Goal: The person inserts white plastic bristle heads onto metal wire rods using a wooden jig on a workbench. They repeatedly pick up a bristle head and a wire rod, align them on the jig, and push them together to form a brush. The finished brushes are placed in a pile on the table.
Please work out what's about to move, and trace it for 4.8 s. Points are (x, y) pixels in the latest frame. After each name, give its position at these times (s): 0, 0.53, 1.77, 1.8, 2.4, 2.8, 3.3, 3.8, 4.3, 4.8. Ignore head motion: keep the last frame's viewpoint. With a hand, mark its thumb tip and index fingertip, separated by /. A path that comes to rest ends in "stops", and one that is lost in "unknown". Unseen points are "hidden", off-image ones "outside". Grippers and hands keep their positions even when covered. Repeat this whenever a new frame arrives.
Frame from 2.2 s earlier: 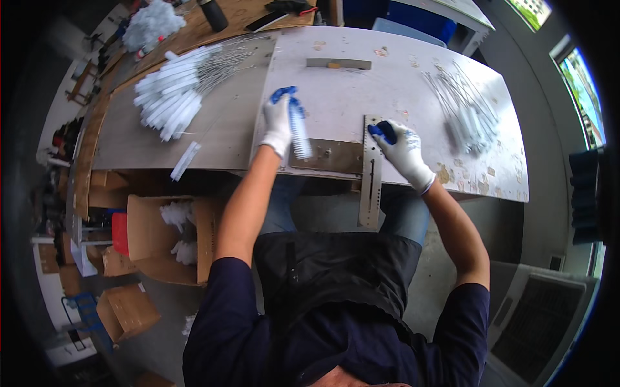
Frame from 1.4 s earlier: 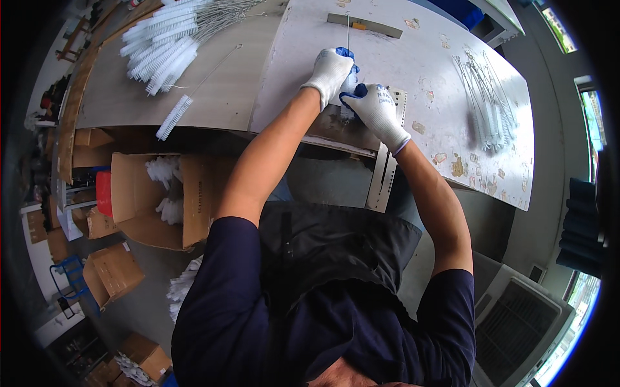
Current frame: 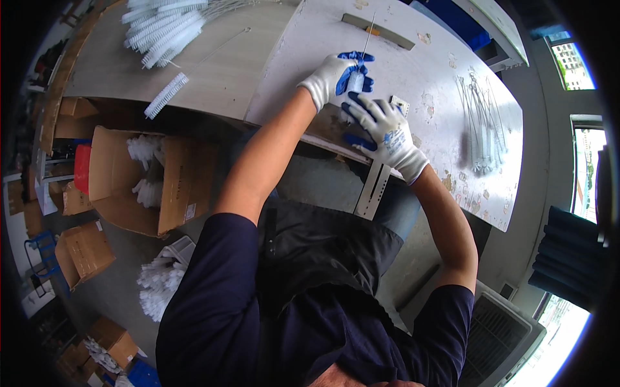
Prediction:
white bristle brush with wire stem: (356, 83) (393, 101) (325, 139) (325, 139) (311, 104) (356, 97) (330, 93) (437, 115) (492, 142) (492, 142)
white bristle brush with wire stem: (171, 90) (171, 90) (171, 90) (171, 90) (171, 90) (171, 90) (171, 90) (208, 94) (246, 90) (357, 72)
left hand: (362, 63)/(373, 59) (394, 83)/(399, 84) (310, 145)/(313, 149) (309, 143)/(311, 145) (294, 77)/(300, 71) (366, 78)/(373, 79) (217, 59)/(209, 45) (226, 75)/(228, 62) (259, 62)/(262, 55) (357, 47)/(364, 46)
right hand: (357, 139)/(352, 105) (353, 126)/(355, 123) (347, 144)/(358, 127) (346, 143)/(358, 128) (335, 129)/(349, 127) (338, 141)/(352, 134) (336, 129)/(348, 117) (433, 145)/(443, 138) (451, 141)/(461, 135) (350, 98)/(350, 102)

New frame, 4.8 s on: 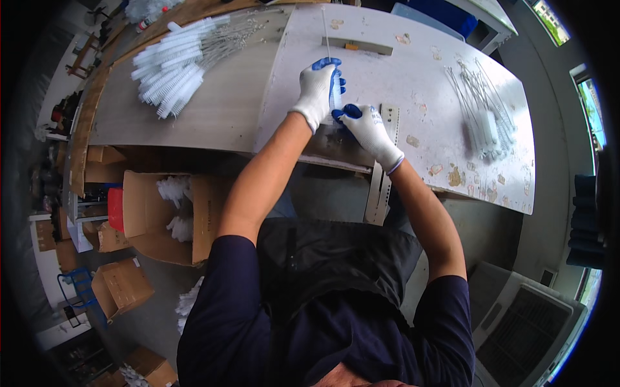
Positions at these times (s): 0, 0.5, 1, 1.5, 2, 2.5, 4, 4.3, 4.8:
white bristle brush with wire stem: (335, 91) (339, 105) (341, 104) (342, 106) (340, 101) (370, 108) (304, 148) (309, 129) (310, 128)
left hand: (336, 67)/(343, 65) (345, 81)/(351, 80) (348, 79)/(352, 78) (351, 79)/(351, 80) (351, 85)/(344, 87) (370, 91)/(367, 91) (289, 167)/(290, 152) (282, 126)/(288, 120) (293, 109)/(294, 101)
right hand: (340, 115)/(343, 119) (345, 123)/(352, 119) (353, 121)/(351, 119) (353, 123)/(350, 121) (349, 146)/(338, 120) (346, 143)/(348, 137) (343, 154)/(355, 144) (337, 148)/(351, 144) (336, 149)/(349, 142)

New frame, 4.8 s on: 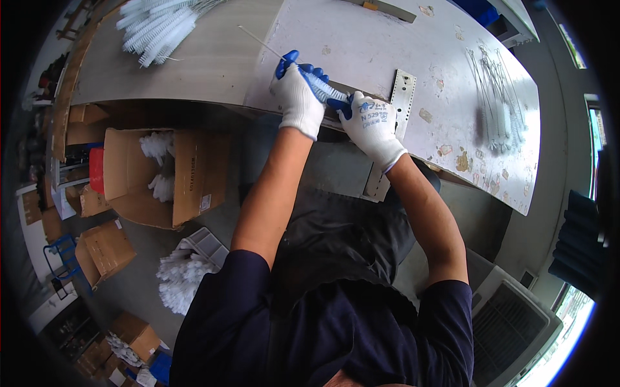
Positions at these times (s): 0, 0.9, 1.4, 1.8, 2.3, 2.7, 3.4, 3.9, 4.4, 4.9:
white bristle brush with wire stem: (315, 84) (337, 72) (331, 72) (340, 64) (349, 57) (503, 117) (509, 120) stops
white bristle brush with wire stem: hidden hidden hidden (176, 42) (216, 53) (279, 84) (341, 57) (356, 66) (352, 71) (359, 62)
left hand: (297, 62)/(299, 53) (242, 17)/(234, 6) (198, 23)/(196, 18) (197, 23)/(192, 17) (240, 32)/(247, 19) (291, 58)/(296, 48) (337, 33)/(346, 23) (361, 37)/(365, 34) (358, 40)/(366, 36) (369, 44)/(374, 44)
right hand: (341, 112)/(356, 106) (341, 105)/(354, 100) (343, 104)/(351, 93) (341, 99)/(353, 90) (352, 88)/(363, 86) (497, 130)/(508, 130) (346, 91)/(356, 91) (364, 79)/(362, 77) (361, 89)/(366, 78) (361, 110)/(351, 91)

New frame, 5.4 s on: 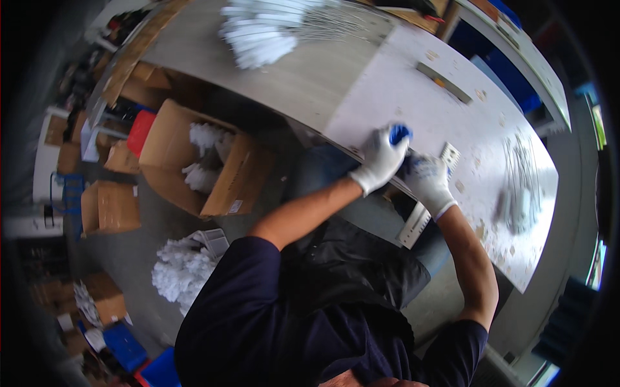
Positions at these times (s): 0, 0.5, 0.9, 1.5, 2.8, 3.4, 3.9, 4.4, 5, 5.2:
white bristle brush with wire stem: (405, 155) (440, 210) (421, 182) (407, 161) (409, 139) (394, 136) (398, 129) (482, 159) (507, 193) (507, 193)
white bristle brush with wire stem: hidden hidden hidden hidden hidden (282, 34) (297, 35) (344, 122) (367, 119) (391, 123)
left hand: (407, 141)/(402, 133) (429, 188)/(430, 196) (405, 182)/(405, 187) (389, 168)/(383, 169) (420, 97)/(415, 100) (304, 35)/(308, 30) (320, 41)/(328, 38) (370, 102)/(374, 97) (380, 90)/(388, 90) (400, 87)/(408, 86)
right hand: (407, 166)/(410, 165) (418, 153)/(428, 159) (423, 156)/(426, 161) (421, 167)/(425, 157) (399, 161)/(410, 161) (398, 169)/(411, 157) (400, 162)/(411, 157) (483, 186)/(489, 185) (482, 187)/(491, 182) (417, 147)/(422, 151)

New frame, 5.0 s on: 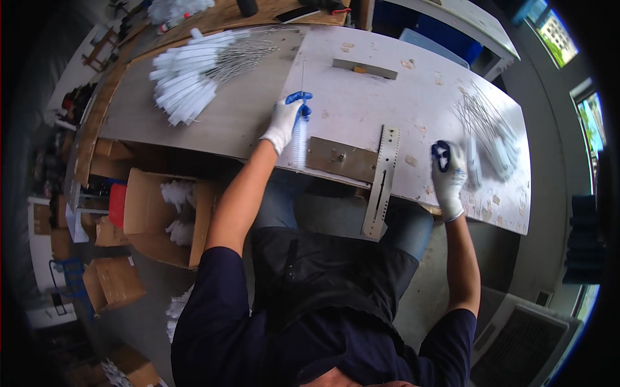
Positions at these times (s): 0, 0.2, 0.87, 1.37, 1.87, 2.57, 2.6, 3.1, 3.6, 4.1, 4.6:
white bristle brush with wire stem: (300, 134) (322, 128) (346, 126) (348, 122) (370, 121) (375, 198) (376, 199) (340, 178) (347, 165) (325, 156) (329, 150)
left hand: (303, 102)/(310, 98) (318, 92)/(325, 87) (350, 99)/(352, 95) (354, 102)/(358, 96) (371, 110)/(374, 107) (372, 187)/(380, 185) (372, 185)/(380, 184) (327, 190)/(333, 199) (333, 181)/(336, 188) (302, 172)/(299, 171) (316, 160)/(312, 157)
right hand: (433, 151)/(440, 143) (348, 141)/(357, 143) (347, 129)/(352, 135) (354, 166)/(347, 140) (351, 161)/(348, 151) (349, 158)/(357, 160) (349, 157)/(357, 159) (360, 174)/(354, 154) (370, 159)/(370, 147) (361, 152)/(364, 143) (345, 154)/(350, 142)

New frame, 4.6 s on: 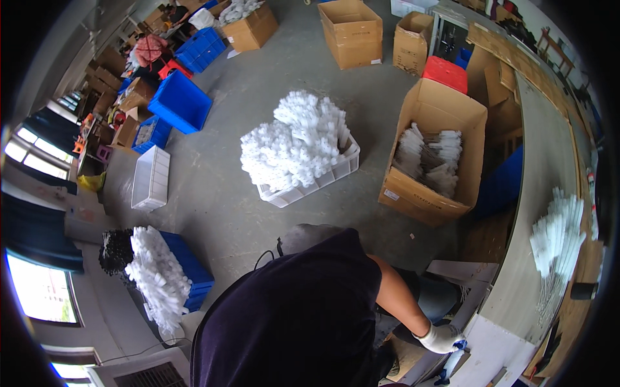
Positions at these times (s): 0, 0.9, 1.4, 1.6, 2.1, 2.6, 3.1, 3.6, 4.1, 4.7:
white bristle brush with wire stem: (454, 358) (459, 355) (459, 364) (462, 361) (455, 378) (465, 369) stops
left hand: (454, 350)/(457, 345) (462, 350)/(463, 349) (471, 356)/(473, 353) (476, 353)/(478, 349) (464, 385)/(469, 378) (472, 373)/(480, 362) (468, 373)/(472, 365) (470, 372)/(473, 365) stops
right hand: (444, 366)/(450, 371) (446, 363)/(453, 369) (443, 369)/(448, 376) (445, 368)/(450, 375) (438, 373)/(442, 381) (440, 372)/(445, 381) (442, 371)/(447, 381) (447, 369)/(448, 377) (455, 364)/(457, 373) (452, 369)/(457, 376)

